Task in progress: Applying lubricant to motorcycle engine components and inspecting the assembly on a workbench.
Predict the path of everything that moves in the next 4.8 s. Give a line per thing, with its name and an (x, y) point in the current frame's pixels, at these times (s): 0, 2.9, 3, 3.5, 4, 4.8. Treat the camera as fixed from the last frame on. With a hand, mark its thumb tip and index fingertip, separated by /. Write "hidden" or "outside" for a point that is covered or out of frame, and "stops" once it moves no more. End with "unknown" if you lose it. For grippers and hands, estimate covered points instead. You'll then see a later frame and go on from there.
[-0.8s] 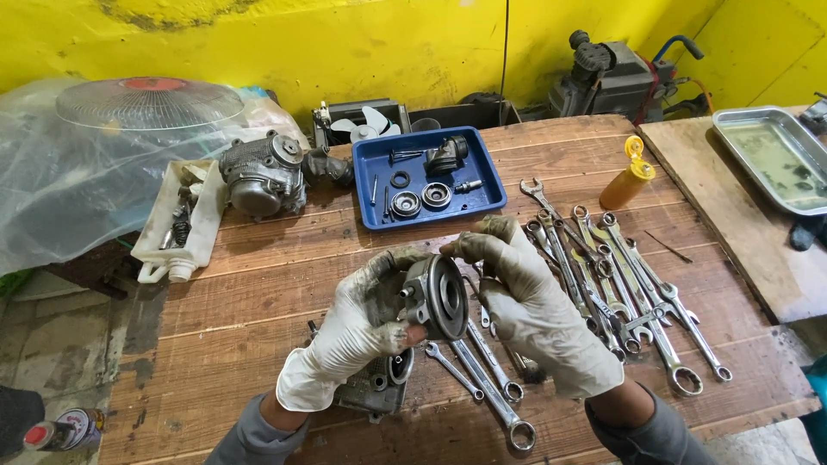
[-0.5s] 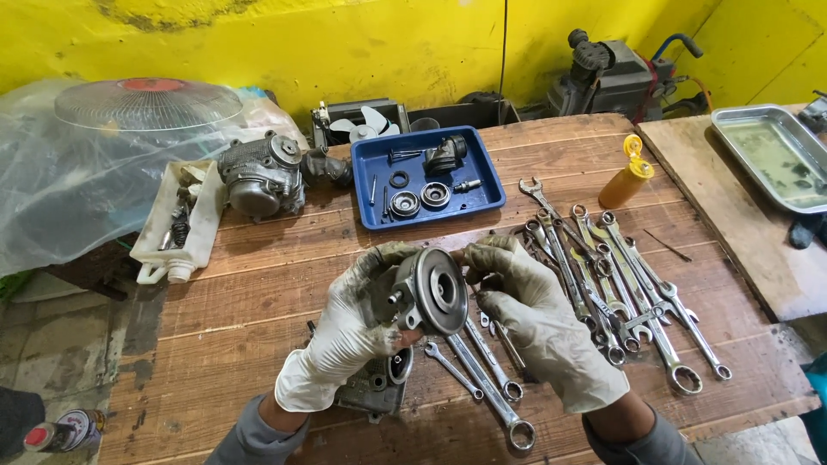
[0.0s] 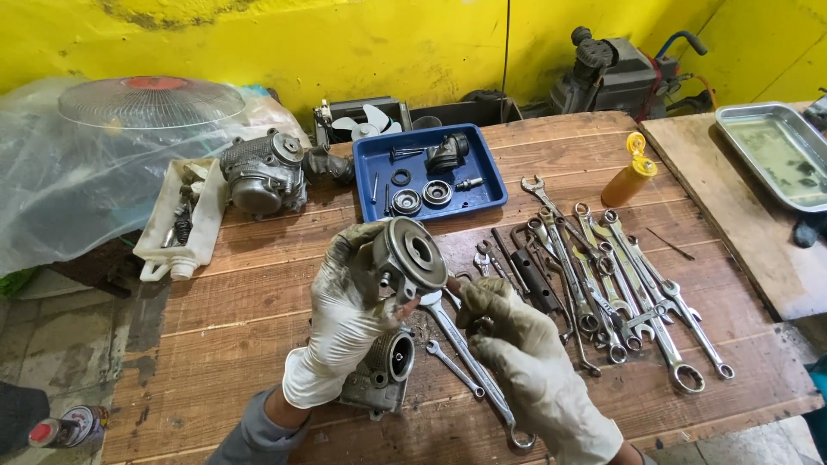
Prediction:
round metal cam cover: (404, 260) (329, 222) stops
left hand: (416, 301)/(381, 232) (301, 191)/(302, 217) (299, 195)/(301, 223) (301, 269)/(304, 243) (345, 363)/(338, 309) (335, 361)/(335, 308)
right hand: (471, 344)/(450, 293) (566, 413)/(576, 381) (563, 406)/(574, 374) (553, 380)/(572, 359) (551, 393)/(562, 379) (515, 405)/(528, 384)

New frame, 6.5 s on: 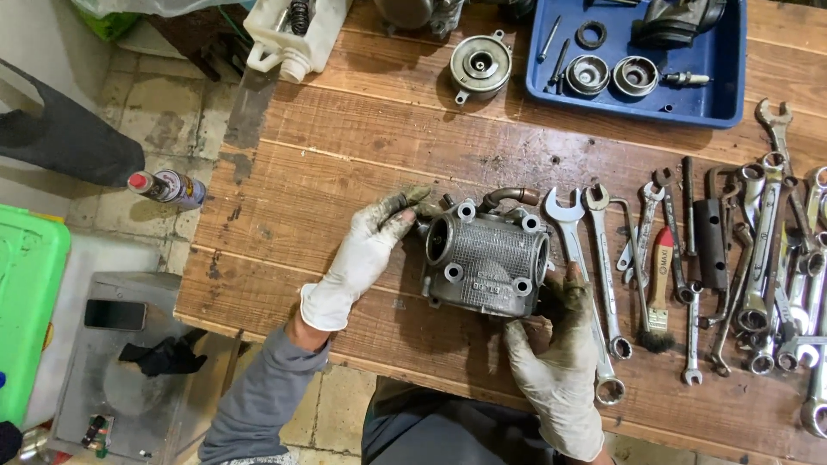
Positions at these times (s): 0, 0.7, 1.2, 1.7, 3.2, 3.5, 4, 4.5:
finned cylinder head with bent pipe: (485, 262) (486, 274) (480, 314) (481, 271) (503, 243) (501, 228) (507, 201) (508, 178)
camshaft with bearings: hidden hidden hidden hidden hidden (494, 232) (505, 192) (505, 170)
left hand: (414, 214)/(425, 191) (455, 264)/(423, 199) (452, 347)/(420, 252) (452, 250)/(425, 209) (497, 231)/(516, 182) (512, 210)/(519, 170) (533, 167)/(531, 153) (532, 144)/(519, 152)
right hand: (512, 324)/(578, 280) (520, 350)/(605, 286) (505, 396)/(607, 356) (525, 324)/(596, 255) (560, 391)/(580, 336) (538, 386)/(551, 332) (523, 370)/(534, 319) (523, 367)/(537, 317)

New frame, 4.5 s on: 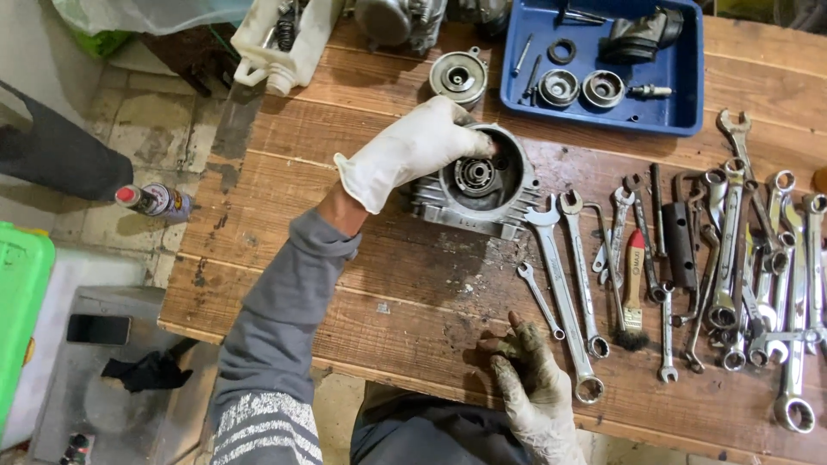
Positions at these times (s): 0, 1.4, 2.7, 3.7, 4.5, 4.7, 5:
finned cylinder head with bent pipe: (478, 181) (473, 195) (495, 264) (477, 258) stops
left hand: (498, 149)/(488, 156) (496, 161)/(486, 142) (522, 323)/(508, 260) (399, 203)/(408, 178) (406, 201)/(416, 183) (408, 202)/(416, 183) (423, 230)/(409, 175)
right hand: (499, 365)/(513, 316) (493, 360)/(509, 314) (497, 319)/(595, 293) (480, 300)/(550, 271) (498, 300)/(552, 278) (477, 295)/(557, 281) (483, 299)/(550, 285)

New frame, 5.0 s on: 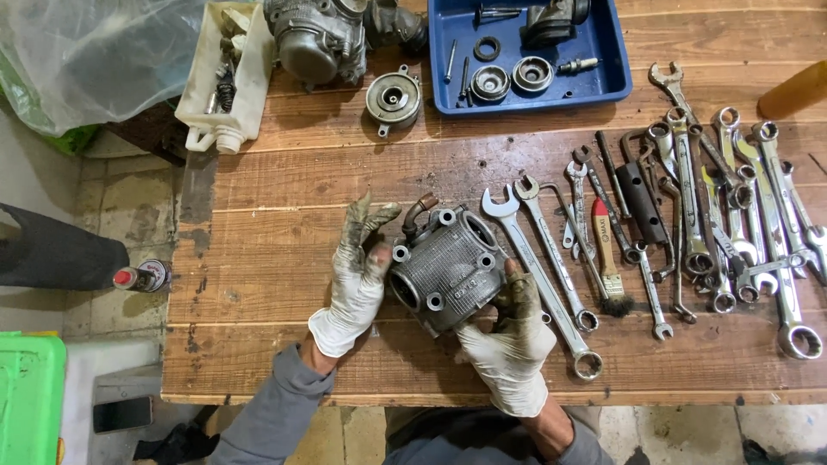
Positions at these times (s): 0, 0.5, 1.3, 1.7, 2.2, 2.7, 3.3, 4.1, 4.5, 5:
finned cylinder head with bent pipe: (445, 269) (447, 268) (446, 267) (445, 269) (448, 268) (437, 266) (442, 241) (424, 225) (426, 223) (430, 221)
left hand: (385, 251)/(359, 202) (422, 288)/(419, 223) (418, 286)/(416, 224) (419, 285)/(415, 223) (430, 304)/(396, 237) (446, 331)/(416, 227) (455, 294)/(414, 222) (435, 267)/(390, 202) stops
right hand: (465, 302)/(521, 274) (460, 300)/(506, 279) (447, 306)/(506, 277) (465, 301)/(512, 279) (460, 304)/(513, 275) (456, 310)/(494, 283) (494, 293)/(530, 238) (688, 302)/(740, 265) (709, 290)/(760, 257) (715, 257)/(768, 222)

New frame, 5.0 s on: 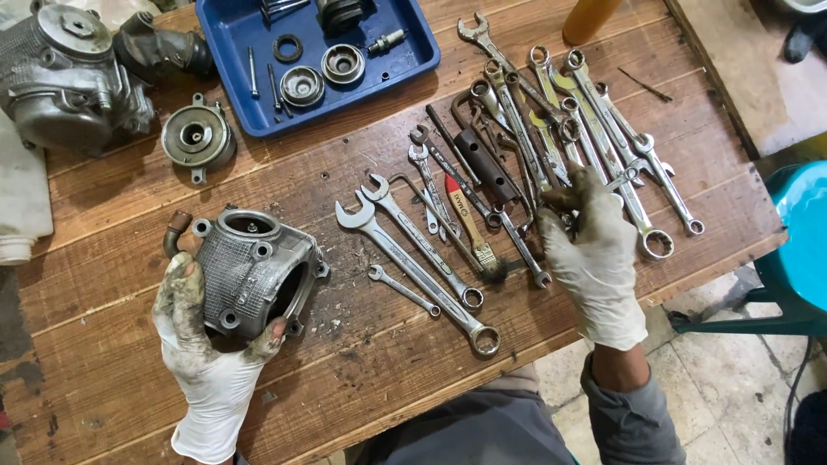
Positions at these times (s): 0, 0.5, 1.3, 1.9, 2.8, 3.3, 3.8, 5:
long dark steel bolt: (452, 143) (452, 143) (452, 143) (452, 143) (437, 144) (391, 229) (340, 322) (341, 316)
left hand: (283, 318)/(191, 273) (283, 319)/(190, 273) (283, 322)/(191, 275) (281, 323)/(190, 274) (286, 325)/(192, 278) (223, 386)/(162, 377) (339, 325)/(348, 320) (325, 308)/(309, 286)
right hand: (545, 208)/(573, 161) (527, 213)/(546, 155) (595, 199)/(630, 157) (566, 224)/(589, 181) (474, 164)/(478, 137) (470, 247)/(476, 212) (387, 349)/(389, 299) (373, 350)/(384, 289)

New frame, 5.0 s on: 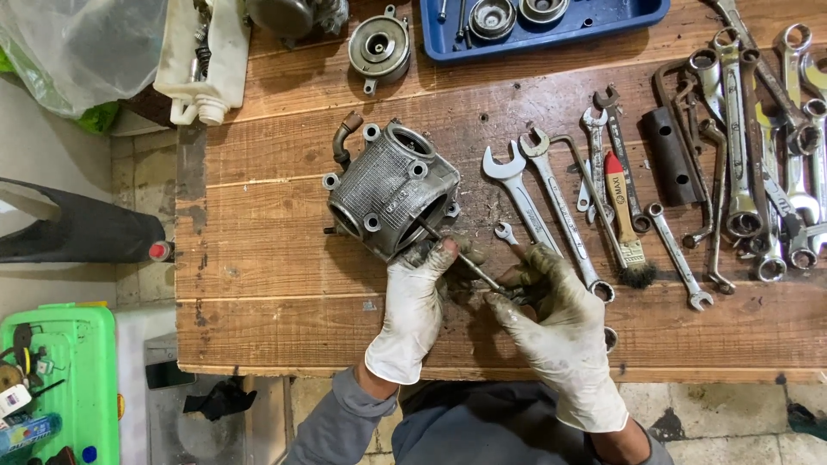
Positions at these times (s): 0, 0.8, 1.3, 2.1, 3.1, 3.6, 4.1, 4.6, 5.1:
long dark steel bolt: (463, 258) (459, 255) (454, 256) (452, 259) (513, 304) (531, 313) (549, 294) (539, 295) (535, 292)
camshaft with bearings: hidden hidden hidden hidden (456, 240) (464, 241) (471, 235) (460, 240) (455, 236)
left hand: (454, 245)/(441, 220) (453, 251)/(441, 229) (446, 248)/(450, 239) (388, 281)/(377, 254) (393, 315)/(406, 287) (473, 259)/(460, 240) (485, 256)/(465, 224) (459, 248)/(447, 223) (457, 245)/(436, 211)
right hand: (491, 302)/(519, 247) (491, 296)/(507, 250) (489, 296)/(499, 250) (487, 297)/(480, 264) (555, 348)/(563, 323) (578, 363)/(593, 333) (595, 341)/(615, 306) (606, 327)/(603, 297) (576, 334)/(610, 296)

